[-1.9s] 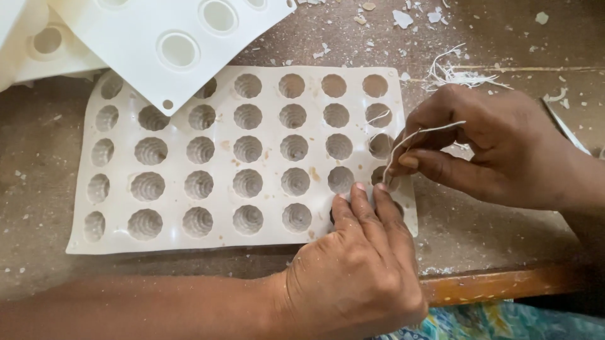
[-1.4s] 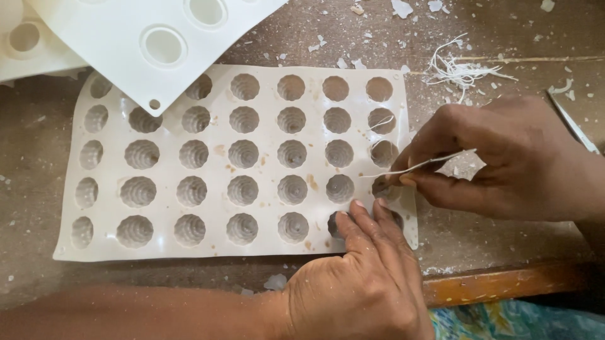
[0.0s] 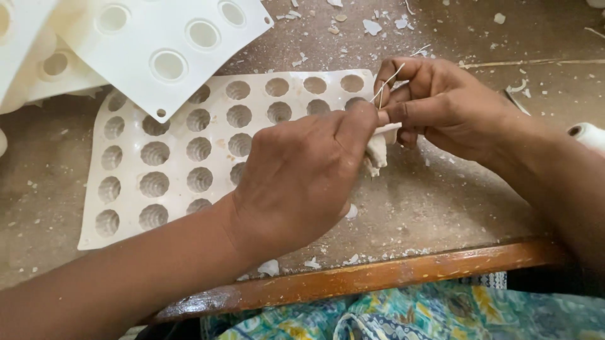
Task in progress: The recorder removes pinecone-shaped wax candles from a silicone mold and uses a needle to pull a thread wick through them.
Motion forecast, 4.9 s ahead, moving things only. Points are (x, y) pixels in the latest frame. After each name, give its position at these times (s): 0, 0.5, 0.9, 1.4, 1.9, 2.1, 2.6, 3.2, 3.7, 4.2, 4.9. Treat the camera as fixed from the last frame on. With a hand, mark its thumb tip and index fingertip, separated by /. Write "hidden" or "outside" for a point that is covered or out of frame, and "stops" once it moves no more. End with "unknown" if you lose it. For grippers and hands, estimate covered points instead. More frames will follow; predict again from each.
white silicone pinecone mold: (236, 151) (237, 146) (228, 142) (227, 139) (227, 136) (227, 135) (229, 136) (239, 157) stops
long metal needle: (381, 102) (392, 160) (379, 120) (401, 78) (384, 113) (471, 97) (426, 62) (387, 148) (406, 139) (391, 148) hidden
short white wick thread: (389, 78) (388, 79) (387, 79) (385, 79) (382, 91) (381, 97) (380, 110) (368, 160) (371, 160) (380, 151) (371, 157)
left hand: (345, 131)/(357, 122) (335, 137)/(350, 110) (328, 96)/(331, 97) (322, 83)/(330, 81) (322, 84)/(333, 84) (321, 77)/(329, 79) (325, 82)/(335, 82) (356, 219)/(359, 185) (359, 206)/(364, 190) (359, 209)/(356, 199) (358, 203)/(356, 197)
right hand: (388, 114)/(376, 102) (385, 110)/(373, 106) (383, 125)/(378, 116) (425, 65)/(434, 62) (395, 112)/(402, 111) (498, 103)/(493, 82) (434, 50)/(425, 58) (391, 156)/(384, 142) (403, 142)/(408, 123) (389, 156)/(387, 131) (390, 155)/(390, 136)

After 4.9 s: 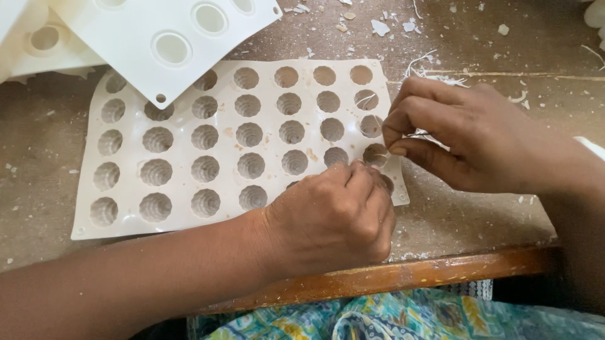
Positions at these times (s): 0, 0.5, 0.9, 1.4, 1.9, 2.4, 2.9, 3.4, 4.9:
white silicone pinecone mold: (246, 145) (246, 145) (246, 145) (249, 147) (250, 143) (244, 127) (235, 123) stops
long metal needle: hidden hidden (389, 154) (391, 103) (439, 59) (471, 37) (434, 60) (368, 79) (363, 101)
short white wick thread: (380, 155) (375, 161) (375, 160) (366, 131) stops
left hand: (363, 201)/(361, 195) (360, 203)/(357, 193) (362, 206)/(361, 189) (361, 196)/(354, 197) (378, 180)/(366, 178) (375, 137)/(356, 130) (377, 90)/(361, 72) (373, 90)/(373, 94) (362, 99)/(362, 100)
right hand: (397, 154)/(398, 135) (408, 150)/(368, 149) (391, 172)/(384, 154) (385, 148)/(380, 105) (427, 82)/(419, 80) (479, 34)/(464, 40) (461, 54)/(457, 47) (382, 123)/(405, 116) (445, 46)/(443, 42)

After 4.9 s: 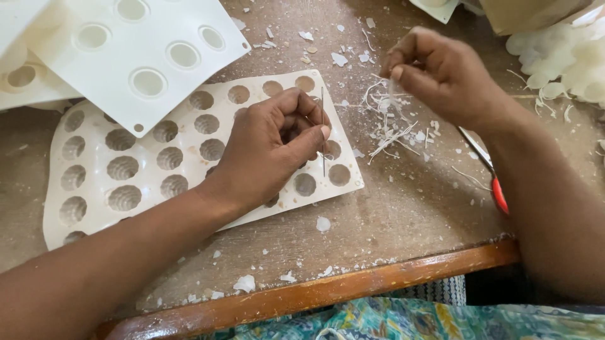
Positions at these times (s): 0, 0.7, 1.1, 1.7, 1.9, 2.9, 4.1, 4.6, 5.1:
long metal needle: (323, 130) (329, 156) (342, 139) (340, 123) (340, 120) (340, 120) (347, 130) stops
short white wick thread: hidden (353, 152) (359, 112) (372, 92) (374, 91) (340, 143) (361, 145) stops
bunch of cut white wicks: (389, 127) (365, 169) (373, 171) (395, 152) (395, 152) (395, 152) hidden hidden hidden
left hand: (322, 129)/(322, 130) (338, 142)/(340, 140) (339, 145)/(338, 144) (333, 144)/(327, 144) (332, 142)/(327, 143) (332, 143)/(328, 142) (338, 151)/(335, 151) stops
right hand: (392, 80)/(390, 77) (360, 144)/(351, 110) (359, 141)/(353, 106) (405, 92)/(394, 77) (385, 118)/(381, 110) (351, 154)/(339, 138) (368, 112)/(352, 117) stops

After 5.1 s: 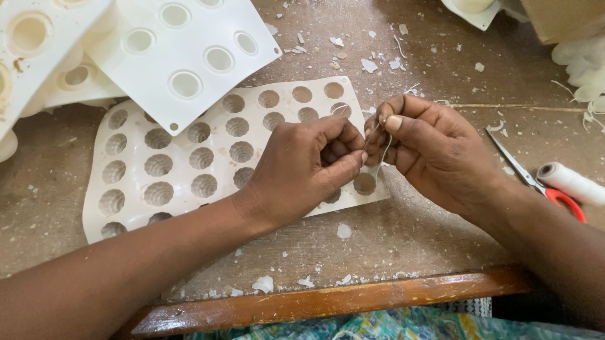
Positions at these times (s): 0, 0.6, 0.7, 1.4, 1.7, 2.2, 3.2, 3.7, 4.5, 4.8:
long metal needle: (372, 136) (370, 136) (371, 136) (369, 136) (371, 137) (370, 138) (370, 138) (358, 168) (358, 172) (354, 176)
short white wick thread: (386, 149) (384, 150) (385, 150) (385, 148) (384, 149) (385, 149) (381, 152) (381, 153) (373, 147) (367, 171)
left hand: (362, 155)/(358, 157) (361, 155)/(359, 157) (361, 155)/(357, 157) (359, 155)/(356, 156) (360, 156)/(357, 158) (360, 158)/(356, 158) (358, 156)/(355, 160) (370, 134)/(369, 121) (355, 134)/(349, 132) (369, 136)/(367, 133)
right hand: (393, 117)/(378, 124) (392, 118)/(375, 126) (391, 117)/(379, 124) (391, 116)/(376, 123) (390, 117)/(376, 124) (393, 118)/(375, 125) (391, 125)/(375, 127) (388, 135)/(373, 135) (372, 162)/(364, 158) (373, 161)/(361, 157)

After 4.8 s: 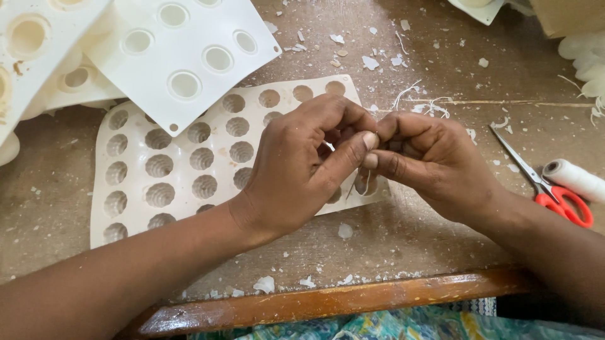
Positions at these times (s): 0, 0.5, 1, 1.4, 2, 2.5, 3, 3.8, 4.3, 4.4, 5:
white silicone pinecone mold: (240, 156) (240, 156) (240, 156) (240, 156) (240, 156) (255, 157) (249, 163) (235, 175) (237, 179) stops
long metal needle: (355, 176) (360, 175) (368, 152) (349, 184) (345, 193) (344, 191) (348, 174) (366, 210) (354, 254) (367, 266) (401, 285)
short white wick thread: (369, 170) (366, 156) (381, 122) (399, 163) (391, 203) (379, 194) (361, 173) (357, 195) (351, 228) (356, 237) (370, 240)
left hand: (369, 135)/(367, 132) (358, 132)/(362, 134) (347, 132)/(340, 135) (325, 208)/(309, 211) (308, 224)/(308, 202) (328, 211)/(329, 207) (343, 183)/(337, 175) (323, 182)/(319, 170) (327, 184)/(320, 183) (327, 191)/(322, 187) (325, 194)/(322, 188)
right hand: (374, 160)/(362, 156) (371, 160)/(361, 157) (384, 140)/(377, 132) (377, 159)/(387, 154) (373, 187)/(372, 175) (362, 186)/(361, 174) (357, 181)/(354, 176) (379, 213)/(387, 203) (357, 265)/(366, 279) (375, 279)/(382, 301) (404, 298)/(428, 322)

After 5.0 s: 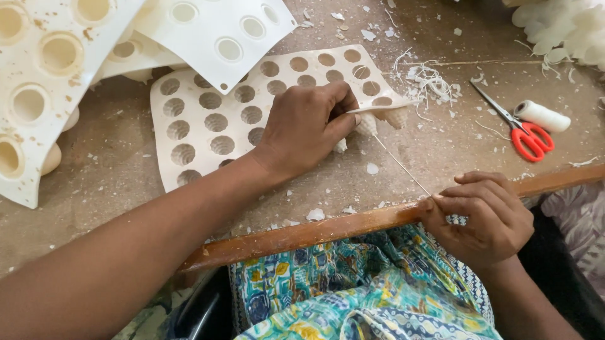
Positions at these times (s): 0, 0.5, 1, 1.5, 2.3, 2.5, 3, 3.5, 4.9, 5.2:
long metal needle: (419, 184) (430, 179) (464, 166) (389, 132) (372, 128) (382, 127) (405, 124) (374, 118) (441, 133) (447, 71)
short white wick thread: (389, 154) (389, 157) (378, 160) (378, 160) (378, 160) (381, 160) (367, 133) (363, 128) (396, 123) hidden
left hand: (353, 114)/(349, 112) (367, 146)/(353, 135) (358, 151)/(351, 135) (351, 148)/(338, 156) (353, 146)/(341, 155) (359, 146)/(348, 153) (354, 151)/(344, 156) (355, 145)/(343, 155) (402, 141)/(383, 116) (463, 90)/(460, 87)
right hand: (422, 194)/(444, 206) (449, 185)/(455, 184) (485, 179)/(496, 184) (396, 133)/(397, 123) (374, 122)/(376, 118) (368, 134)/(373, 133) (378, 124)/(384, 119) (367, 124)/(372, 115) (460, 144)/(468, 138) (451, 93)/(451, 95)

